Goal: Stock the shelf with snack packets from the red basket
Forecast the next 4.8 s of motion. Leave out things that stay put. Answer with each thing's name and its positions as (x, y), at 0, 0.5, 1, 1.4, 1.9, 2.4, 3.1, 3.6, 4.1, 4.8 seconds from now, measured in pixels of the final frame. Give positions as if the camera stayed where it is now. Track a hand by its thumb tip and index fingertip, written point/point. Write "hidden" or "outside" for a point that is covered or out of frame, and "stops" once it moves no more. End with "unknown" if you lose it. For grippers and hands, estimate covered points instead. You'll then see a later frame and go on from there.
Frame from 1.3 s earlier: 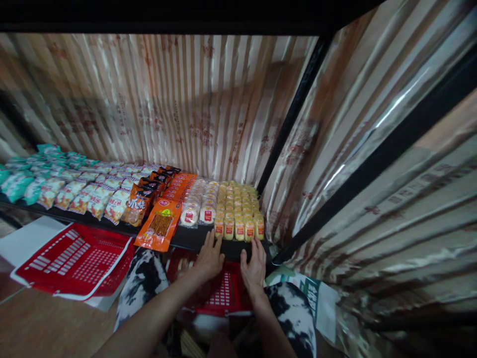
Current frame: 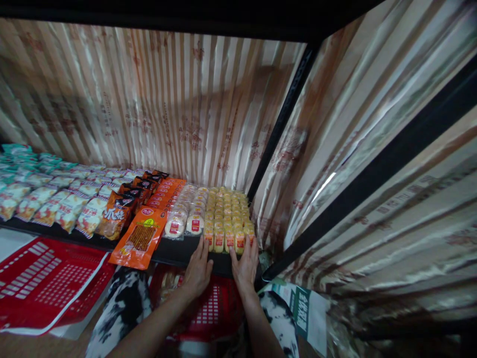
left hand: (209, 261)/(208, 241) (207, 255)/(205, 236) (206, 246)/(207, 240) (208, 246)/(212, 240) unknown
right hand: (233, 247)/(248, 236) (233, 248)/(246, 236) (234, 248)/(245, 236) (234, 248)/(245, 236) (234, 247)/(243, 236) (240, 246)/(249, 236) (243, 244)/(252, 234) (242, 237)/(259, 230) (242, 237)/(255, 229) (243, 238)/(253, 229)

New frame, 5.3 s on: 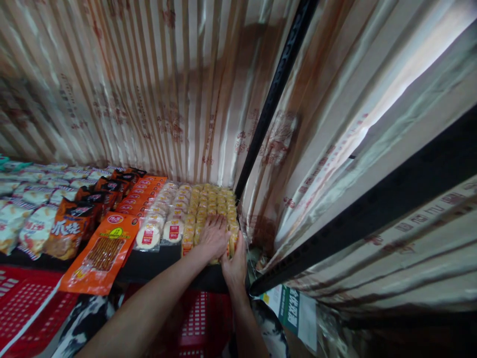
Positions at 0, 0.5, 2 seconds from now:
left hand: (229, 232)/(226, 219) (233, 225)/(227, 215) (218, 225)/(215, 217)

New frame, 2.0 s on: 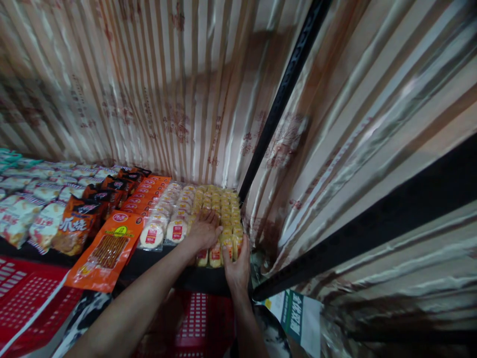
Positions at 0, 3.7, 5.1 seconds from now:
round white pastry packet with red label: hidden (158, 295) (166, 329)
left hand: (222, 227)/(219, 218) (142, 310)/(146, 300) (157, 316)/(164, 317)

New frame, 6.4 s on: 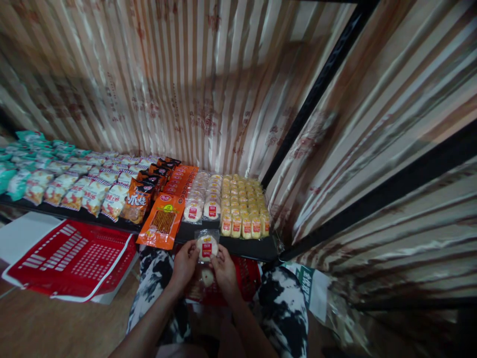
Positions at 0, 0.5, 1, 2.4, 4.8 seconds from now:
round white pastry packet with red label: (206, 248) (208, 231) (209, 222) (212, 217) (211, 217)
left hand: (198, 249)/(199, 244) (198, 230)/(199, 225) (200, 220)/(200, 215) (203, 218)/(202, 211) unknown
right hand: (211, 253)/(214, 245) (212, 249)/(215, 231) (208, 243)/(210, 226) (209, 243)/(209, 224) (207, 258)/(203, 241)

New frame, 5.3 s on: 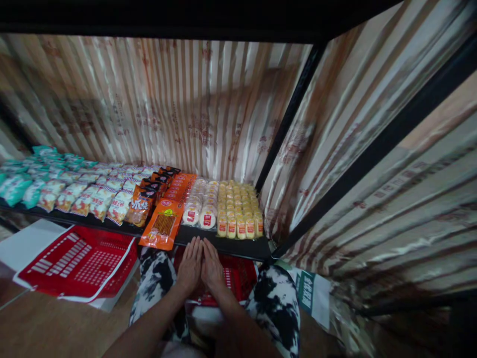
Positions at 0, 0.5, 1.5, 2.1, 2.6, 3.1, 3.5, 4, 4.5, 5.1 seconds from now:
left hand: (197, 260)/(203, 242) (197, 260)/(202, 241) (197, 252)/(202, 241) (231, 225)/(232, 212) (238, 219)/(238, 206) (238, 218)/(238, 206) (239, 211)/(235, 202) (237, 208)/(235, 200) (237, 206)/(235, 200) (236, 200)/(234, 196)
right hand: (205, 259)/(201, 242) (204, 257)/(202, 241) (207, 253)/(201, 242) (252, 218)/(258, 209) (246, 215)/(250, 207) (246, 214)/(250, 207) (242, 208)/(246, 201) (243, 205)/(246, 198) (241, 203)/(242, 198) (239, 200)/(239, 194)

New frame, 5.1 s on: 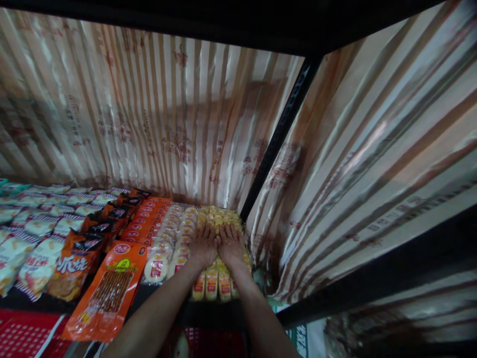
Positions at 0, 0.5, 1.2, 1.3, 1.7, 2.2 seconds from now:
left hand: (216, 238)/(214, 230) (214, 233)/(211, 225) (214, 229)/(211, 220) (214, 229)/(212, 220) (213, 238)/(214, 228) (201, 292)/(203, 273)
right hand: (219, 237)/(220, 227) (218, 232)/(219, 224) (216, 229)/(219, 220) (217, 228)/(219, 220) (217, 240)/(216, 228) (207, 288)/(203, 270)

